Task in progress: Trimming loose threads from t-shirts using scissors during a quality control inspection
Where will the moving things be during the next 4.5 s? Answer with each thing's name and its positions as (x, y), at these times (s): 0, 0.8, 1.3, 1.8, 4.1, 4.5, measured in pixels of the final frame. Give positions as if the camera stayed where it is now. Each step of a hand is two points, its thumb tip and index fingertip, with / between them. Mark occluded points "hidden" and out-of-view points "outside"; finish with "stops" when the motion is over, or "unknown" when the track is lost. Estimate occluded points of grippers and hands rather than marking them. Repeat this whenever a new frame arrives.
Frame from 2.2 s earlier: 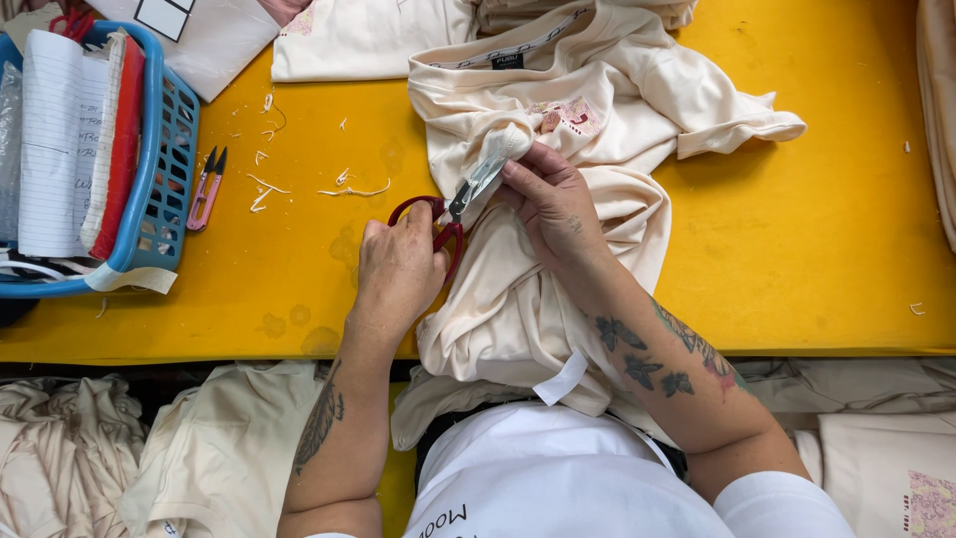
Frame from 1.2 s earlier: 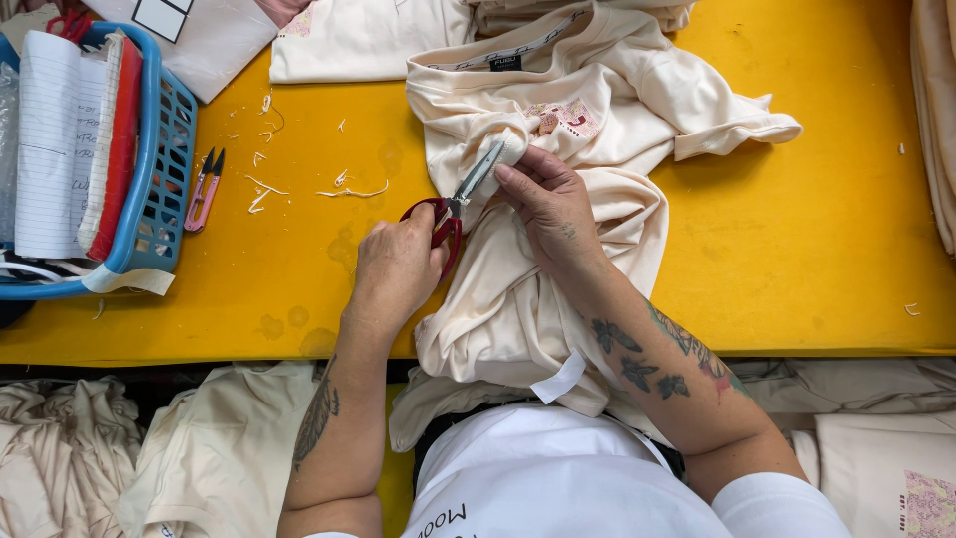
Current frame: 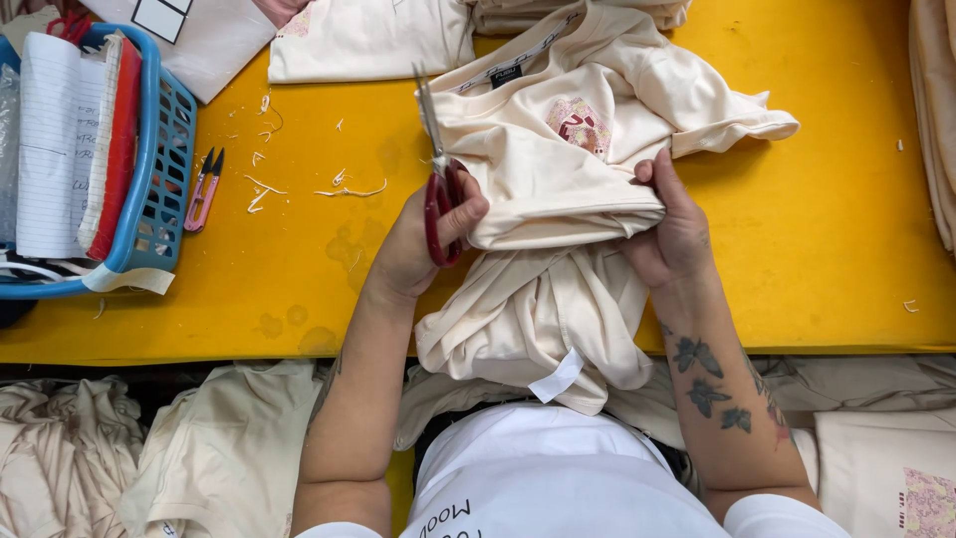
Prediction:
cream FUBU t-shirt: (556, 202) (554, 211) (561, 206) (552, 205) (598, 215) (573, 231)
red-handled scissors: (441, 176) (420, 154) (410, 144) (245, 123) (270, 181) (270, 181)
left hand: (485, 196)/(479, 195) (488, 179)/(487, 141) (472, 147)/(465, 114) (282, 136)/(259, 127) (249, 237)/(231, 193) (608, 135)/(610, 130)
right hand: (663, 150)/(636, 174) (587, 200)/(612, 143) (599, 196)/(589, 171) (669, 158)/(672, 149) (895, 328)/(901, 263) (617, 124)/(687, 72)

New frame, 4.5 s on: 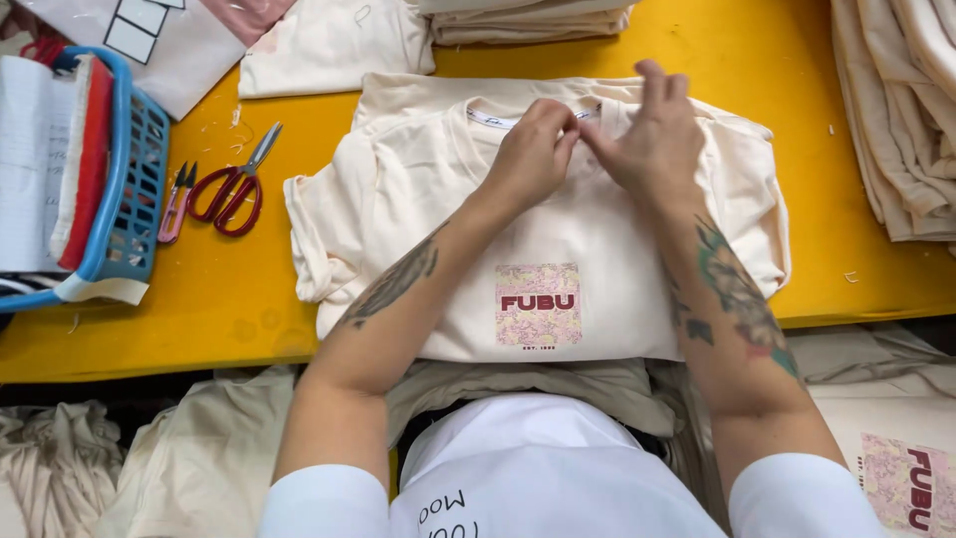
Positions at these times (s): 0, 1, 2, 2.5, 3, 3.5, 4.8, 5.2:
cream FUBU t-shirt: (545, 232) (545, 232) (531, 223) (523, 221) (539, 220) (543, 223) (536, 238) (541, 236)
pink thread snips: (176, 203) (176, 203) (178, 186) (178, 181) (450, 99) (513, 124) (539, 138) (567, 171)
left hand: (571, 138)/(573, 134) (274, 366)/(287, 366) (256, 171)/(231, 161) (178, 195)/(182, 194) (435, 106)/(450, 103) (508, 142)/(494, 133) (535, 142)/(539, 131) (568, 188)/(573, 158)
right hand: (579, 128)/(640, 77) (563, 105)/(571, 109) (533, 111)/(536, 110) (528, 121)/(529, 103) (534, 119)/(534, 117) (537, 114)/(538, 114) (625, 193)/(627, 144) (623, 197)/(626, 150)

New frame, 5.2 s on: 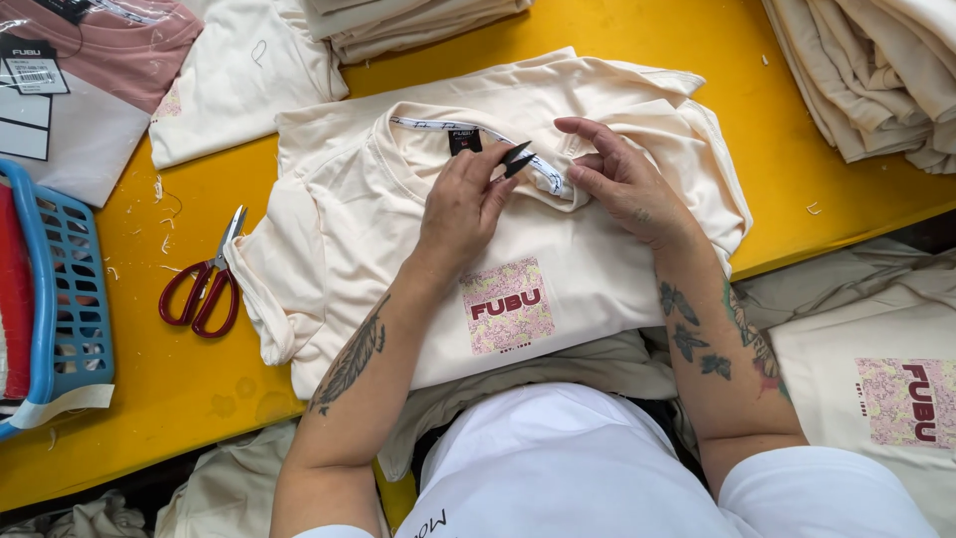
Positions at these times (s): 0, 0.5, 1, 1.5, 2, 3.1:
cream FUBU t-shirt: (500, 232) (503, 232) (493, 235) (482, 226) (451, 231) (508, 234)
pink thread snips: (505, 164) (513, 171) (368, 136) (328, 139) hidden (215, 219)
left hand: (514, 178)/(511, 146) (531, 172)/(529, 163) (377, 150)/(369, 143) (358, 142)/(357, 143) (224, 142)/(218, 139) (291, 141)/(290, 133)
right hand: (575, 171)/(567, 122) (559, 190)/(551, 128) (536, 96)/(530, 71) (410, 188)/(409, 139) (464, 386)/(396, 355) (722, 52)/(721, 51)

